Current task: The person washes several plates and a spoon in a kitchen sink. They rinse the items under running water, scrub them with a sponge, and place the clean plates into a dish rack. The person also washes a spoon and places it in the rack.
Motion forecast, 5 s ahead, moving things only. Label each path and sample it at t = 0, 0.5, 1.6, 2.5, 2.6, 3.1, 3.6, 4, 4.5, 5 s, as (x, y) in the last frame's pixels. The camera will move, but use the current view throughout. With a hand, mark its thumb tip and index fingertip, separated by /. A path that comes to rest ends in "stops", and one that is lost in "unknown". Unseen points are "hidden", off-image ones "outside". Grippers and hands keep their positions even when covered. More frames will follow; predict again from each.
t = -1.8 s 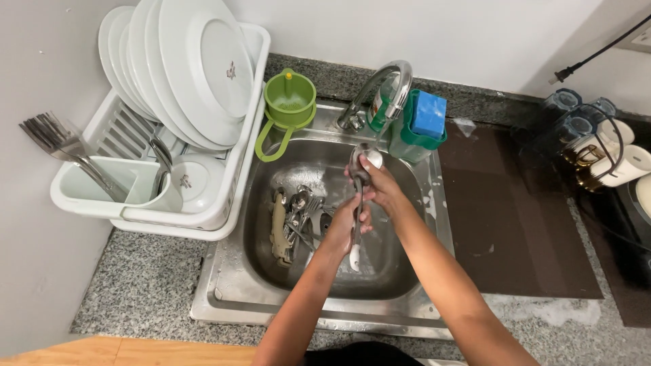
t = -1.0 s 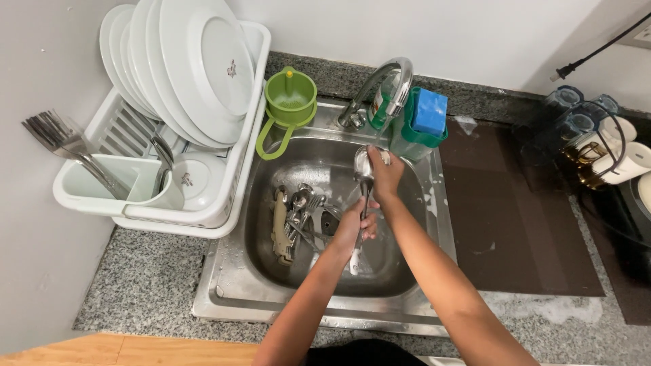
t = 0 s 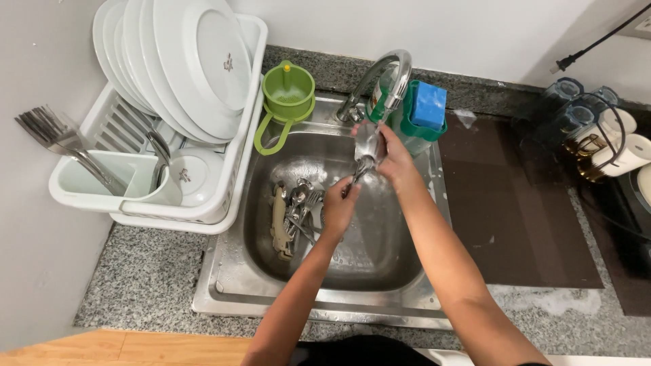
steel ladle: (362, 167) (372, 158) (355, 172) (370, 160) (371, 163) (370, 153) (378, 143) (378, 142) (378, 142) (362, 148)
left hand: (361, 185)/(354, 178) (370, 168)/(373, 169) (353, 188)/(358, 191) (371, 166)/(373, 178) (371, 168)/(373, 178) (353, 158)/(370, 169) (346, 172)/(358, 188) (357, 181)/(356, 197) (366, 174)/(360, 182) (356, 155)/(365, 176)
right hand: (378, 122)/(361, 121) (383, 110)/(371, 112) (388, 99)/(382, 101) (364, 120)/(360, 116) (367, 122)/(365, 121) (384, 119)/(389, 112) (406, 98)/(411, 87) (400, 104)/(406, 93) (402, 105)/(411, 90) (394, 113)/(385, 113)

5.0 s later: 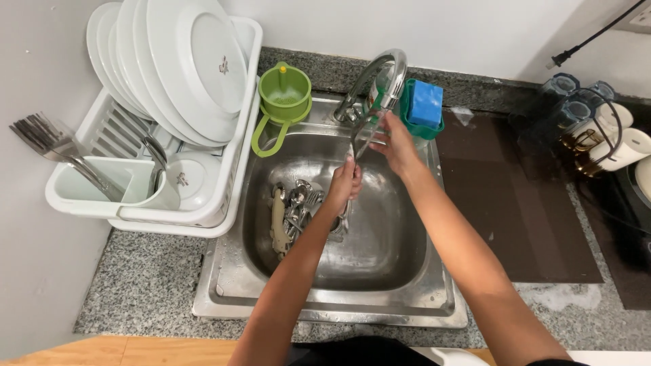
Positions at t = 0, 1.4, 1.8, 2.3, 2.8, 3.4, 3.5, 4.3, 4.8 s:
steel ladle: (356, 147) (399, 120) (407, 120) (361, 170) (380, 183) (377, 183) (373, 186) (361, 174) (352, 173)
left hand: (350, 155)/(360, 176) (347, 144)/(346, 158) (348, 158)/(361, 158) (337, 183)/(349, 187) (358, 145)/(368, 148) (369, 133)/(362, 134) (359, 141)/(353, 137) (356, 175)/(372, 182) (347, 176)/(359, 178)
right hand: (387, 112)/(378, 112) (419, 102)/(431, 91) (427, 100)/(441, 87) (364, 152)/(370, 149) (369, 160)/(370, 147) (365, 147)/(361, 152) (352, 155)/(352, 156) (364, 147)/(366, 144) (372, 133)/(371, 134)

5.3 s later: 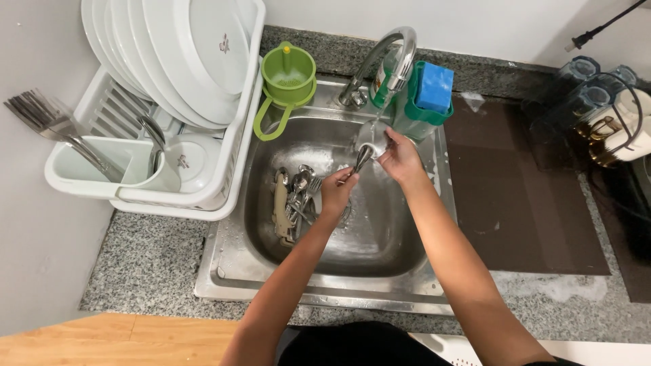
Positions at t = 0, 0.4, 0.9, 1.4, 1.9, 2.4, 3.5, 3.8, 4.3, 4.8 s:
steel ladle: (362, 159) (362, 154) (357, 156) (354, 159) (355, 151) (349, 149) (367, 173) (369, 167) (362, 162) (329, 185)
left hand: (359, 175)/(352, 168) (359, 167)/(354, 158) (346, 168)/(345, 157) (343, 167)/(343, 158) (347, 162)/(346, 154) (345, 162)/(343, 158) (366, 173)/(377, 179) (355, 183)/(368, 189) (340, 190)/(347, 193) (301, 184)/(327, 198)
right hand: (386, 127)/(380, 127) (386, 122)/(387, 116) (364, 131)/(380, 117) (374, 125)/(385, 123) (364, 137)/(375, 106) (376, 140)/(389, 115) (380, 153)/(381, 151) (387, 138)/(391, 134) (376, 139)/(383, 139) (350, 175)/(329, 170)

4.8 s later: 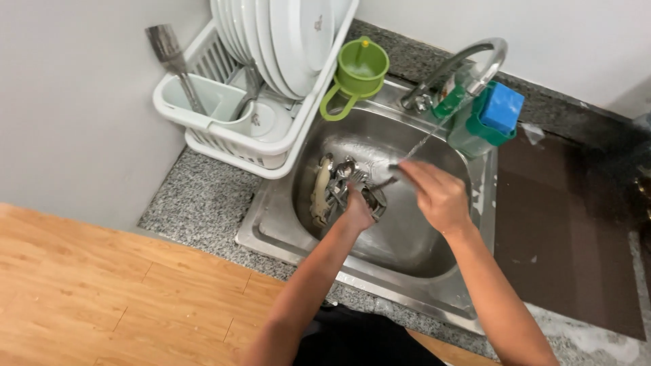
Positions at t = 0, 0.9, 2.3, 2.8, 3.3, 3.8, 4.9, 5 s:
steel ladle: (392, 179) (284, 30) (227, 40) (221, 39) (209, 35) (204, 16) (219, 45) (220, 46)
white plastic cutlery holder: (203, 107) (203, 107) (203, 107) (216, 86) (206, 88) (211, 83) (214, 80) (215, 80)
left hand: (348, 178)/(367, 198) (356, 213)/(360, 211) (243, 146)/(259, 167) (189, 104)/(188, 100) (177, 99)/(179, 71) (173, 87)/(162, 66) (180, 87)/(171, 79) (181, 86)/(173, 79)
right hand: (413, 175)/(395, 165) outside (243, 24)/(237, 19) (236, 38)/(224, 15) (251, 57)/(208, 10) (247, 79)/(227, 70) (239, 27)/(221, 31) (239, 34)/(223, 35)

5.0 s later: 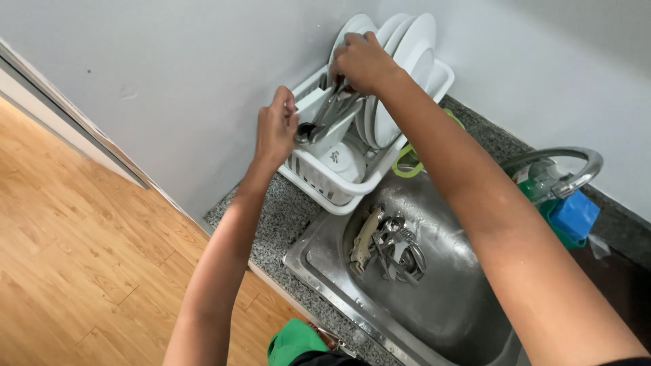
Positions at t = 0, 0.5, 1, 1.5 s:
steel ladle: (334, 91) (339, 70) (489, 84) (411, 109)
white plastic cutlery holder: (324, 119) (328, 124) (335, 124) (341, 123)
left hand: (295, 116)/(295, 110) (292, 119)/(293, 116) (301, 118)/(291, 115) (309, 116)/(298, 113)
right hand: (350, 85)/(337, 83) (367, 48)/(355, 49) (456, 52)/(445, 48) (389, 107)/(380, 91)

